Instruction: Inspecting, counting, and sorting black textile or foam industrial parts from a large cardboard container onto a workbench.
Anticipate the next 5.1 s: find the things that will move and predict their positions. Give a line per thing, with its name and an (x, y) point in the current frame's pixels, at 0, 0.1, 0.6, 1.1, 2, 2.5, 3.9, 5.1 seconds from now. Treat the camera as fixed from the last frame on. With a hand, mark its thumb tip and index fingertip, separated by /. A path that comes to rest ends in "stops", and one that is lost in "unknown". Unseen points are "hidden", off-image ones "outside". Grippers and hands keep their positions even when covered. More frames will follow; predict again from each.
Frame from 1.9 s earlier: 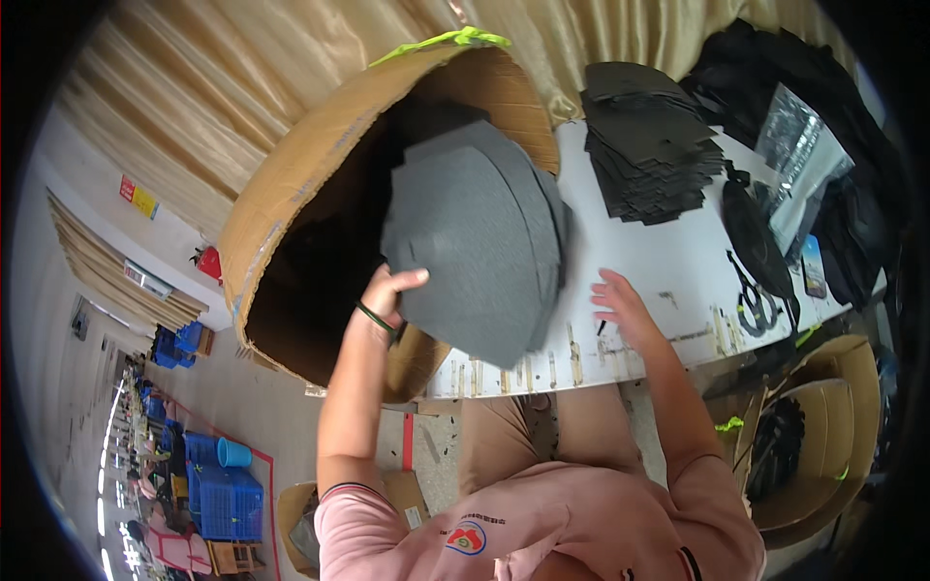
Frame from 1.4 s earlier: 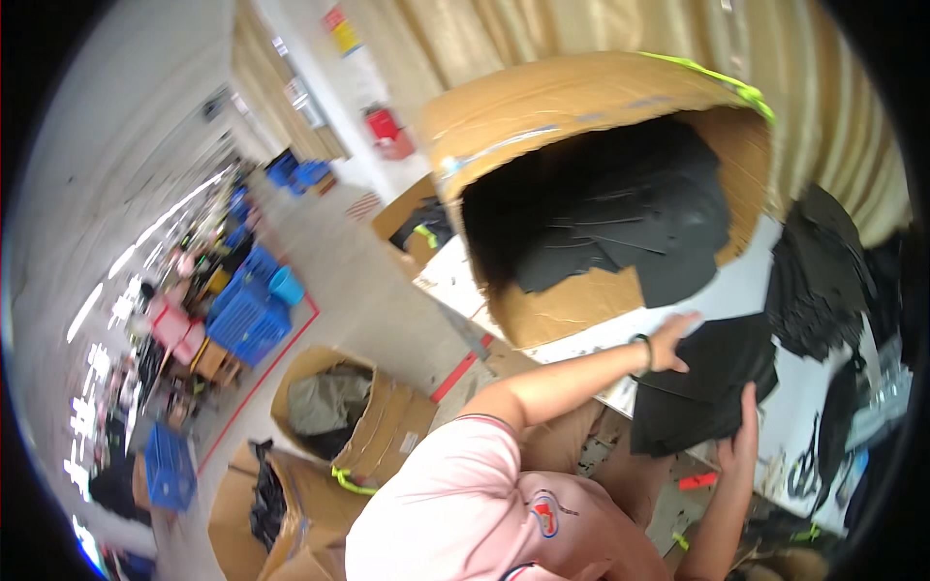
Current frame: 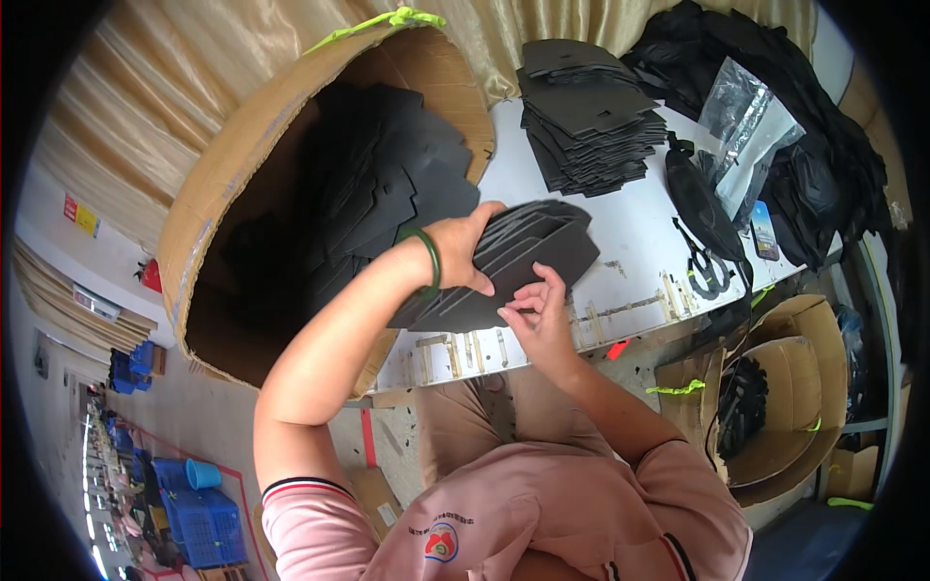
bunch of black foam panels: (509, 264) (507, 265) (512, 267) (516, 272) (534, 267) (522, 281) (499, 290) (535, 130)
left hand: (486, 291)/(501, 212) (482, 291)/(493, 205) (498, 301)/(488, 204) (489, 303)/(479, 222) (491, 300)/(479, 225) (480, 304)/(465, 234) (484, 312)/(486, 230) (469, 145)/(474, 129)
right hand: (504, 315)/(538, 269) (509, 321)/(537, 276) (525, 283)/(526, 233) (523, 290)/(494, 229) (606, 217)/(604, 209) (571, 259)/(576, 221) (533, 305)/(537, 253) (670, 167)/(677, 133)

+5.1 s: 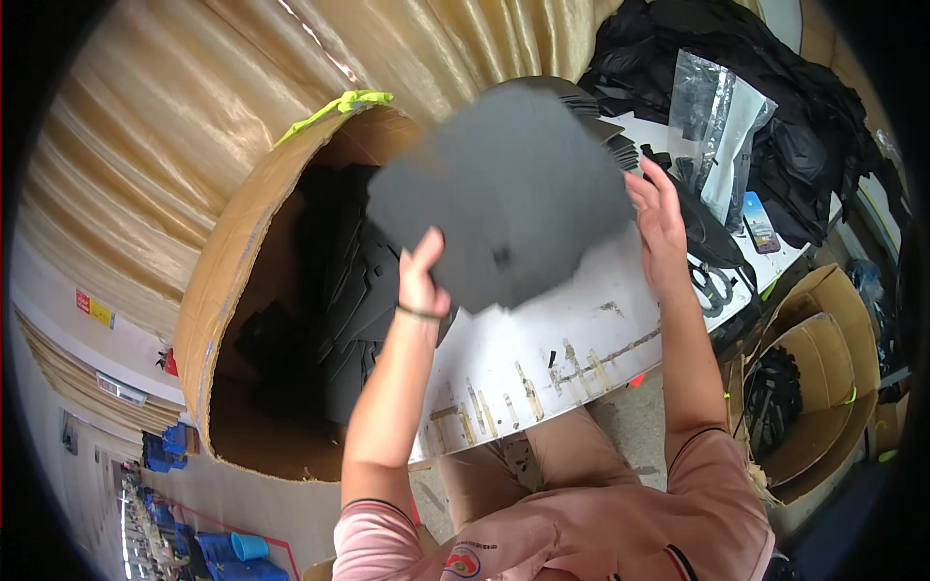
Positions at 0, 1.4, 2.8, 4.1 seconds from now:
bunch of black foam panels: (501, 196) (539, 129) stops
bunch of black foam panels: hidden (327, 259) (508, 369) (508, 370)
left hand: (435, 232)/(441, 209) (328, 293)/(296, 276) (513, 421)/(517, 383) (382, 419)/(385, 419)
right hand: (644, 208)/(647, 163) (625, 303)/(626, 305) (620, 319)/(606, 317) (616, 323)/(617, 303)

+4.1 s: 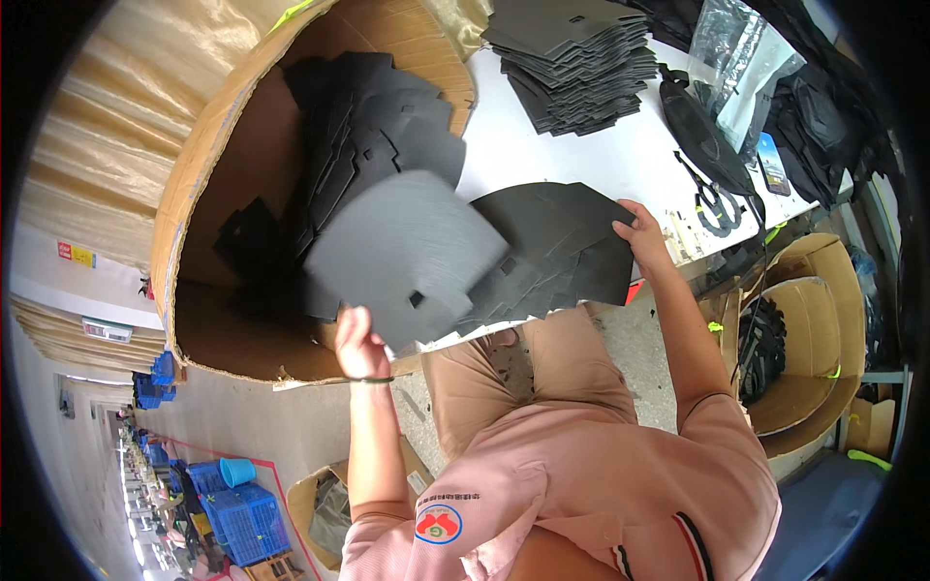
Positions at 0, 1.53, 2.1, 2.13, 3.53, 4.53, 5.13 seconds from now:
bunch of black foam panels: (501, 259) (493, 253) (488, 250) (489, 251) (496, 268) (520, 256) (511, 48)
left hand: (362, 309)/(366, 310) (443, 278)/(436, 270) (426, 264)/(437, 268) (436, 266)/(438, 268) (470, 312)/(413, 243) (497, 308)/(482, 271) (432, 77)/(461, 69)
right hand: (616, 225)/(618, 206) (677, 198)/(668, 169) (520, 217)/(545, 180) (524, 218)/(551, 184) (565, 265)/(566, 186) (633, 203)/(596, 178) (607, 226)/(608, 217)

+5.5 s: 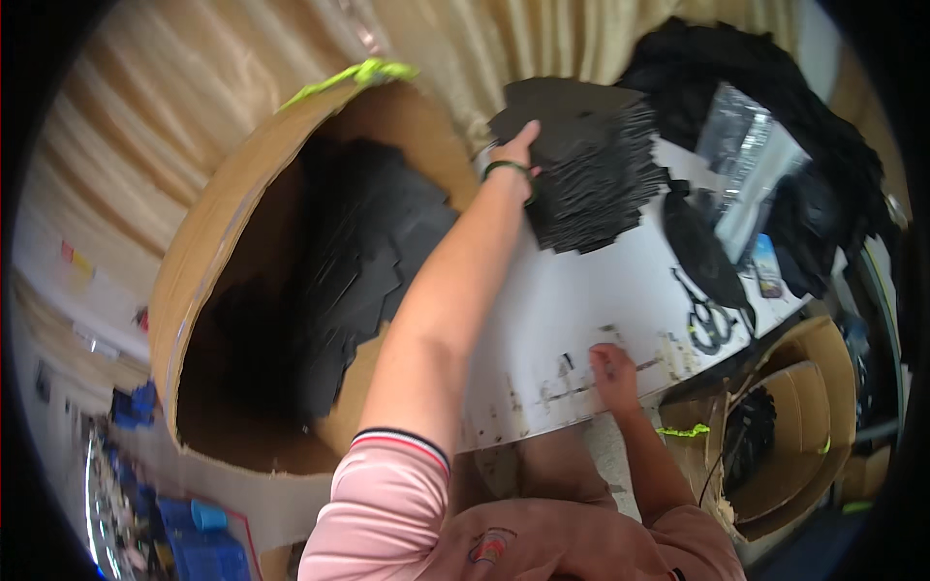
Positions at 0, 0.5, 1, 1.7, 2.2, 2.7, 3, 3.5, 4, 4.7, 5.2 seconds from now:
bunch of black foam panels: hidden hidden (263, 322) (254, 317) (250, 326) (251, 325) (248, 328) (248, 296) (507, 370) (546, 328) (533, 323)
left hand: (538, 121)/(534, 135) (323, 323)/(336, 327) (260, 332)/(274, 319) (241, 335)/(251, 328) (223, 344)/(228, 339) (232, 347)/(230, 346) (223, 341)/(219, 342) (215, 319)/(213, 322) (470, 400)/(462, 392) (473, 377)/(469, 380) (494, 400)/(487, 394)
right hand: (601, 357)/(602, 353) (613, 357)/(611, 355) (616, 354)/(614, 356) (624, 358)/(622, 358) (621, 358)/(620, 358) (620, 358)/(619, 358) (615, 356)/(616, 354) (602, 349)/(603, 346) (552, 402)/(565, 368) (659, 331)/(660, 298) (628, 349)/(651, 321)

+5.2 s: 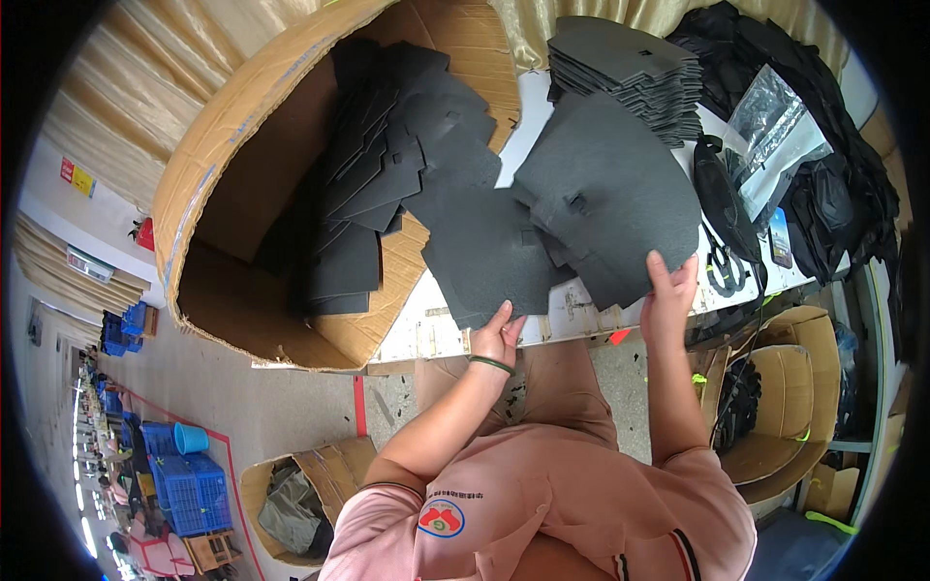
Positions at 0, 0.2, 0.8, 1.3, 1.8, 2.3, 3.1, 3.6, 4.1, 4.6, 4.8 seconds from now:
bunch of black foam panels: (559, 225) (508, 256) (524, 266) (559, 237) (525, 257) (508, 238) (532, 265) outside outside (586, 14) (586, 14)
left hand: (508, 305)/(500, 301) (511, 312)/(497, 306) (481, 310)/(512, 302) (494, 313)/(509, 308) (476, 327)/(496, 300) (400, 273)/(424, 235) (505, 294)/(496, 270) outside outside (530, 10)/(522, 31) (521, 79)/(528, 92)
right hand: (656, 257)/(675, 237) (601, 279)/(603, 254) (543, 330)/(528, 298) (643, 230)/(652, 202) (608, 254)/(616, 245) (608, 249)/(610, 217) (605, 294)/(625, 249) (599, 293)/(606, 276) (597, 308)/(602, 299) (610, 281)/(621, 261) (657, 173)/(662, 186)

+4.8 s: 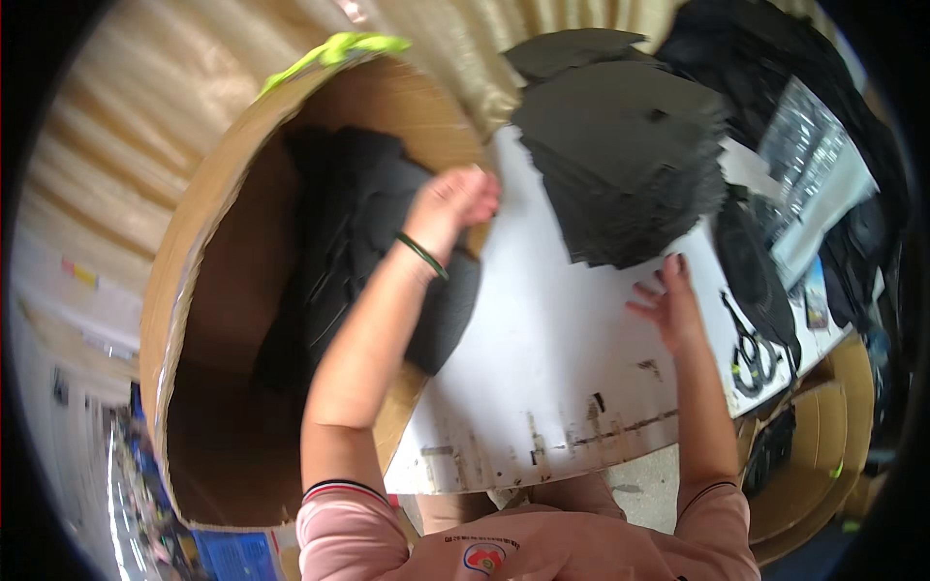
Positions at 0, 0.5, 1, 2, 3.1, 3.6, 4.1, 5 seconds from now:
bunch of black foam panels: hidden (335, 320) (335, 294) (324, 264) (492, 438) (467, 422) (490, 398) (490, 437)
left hand: (476, 174)/(492, 183) (347, 366)/(359, 366) (313, 307)/(338, 301) (300, 293)/(314, 284) (460, 445)/(471, 428) (454, 461)/(450, 430) (453, 441)/(443, 376) (451, 412)/(450, 372)
right hand: (670, 263)/(676, 260) (616, 168)/(631, 184) (594, 236)/(624, 229) (574, 322)/(571, 315) (553, 407)/(552, 369) (535, 374)/(552, 318) (568, 394)/(599, 344) (543, 426)/(536, 400)

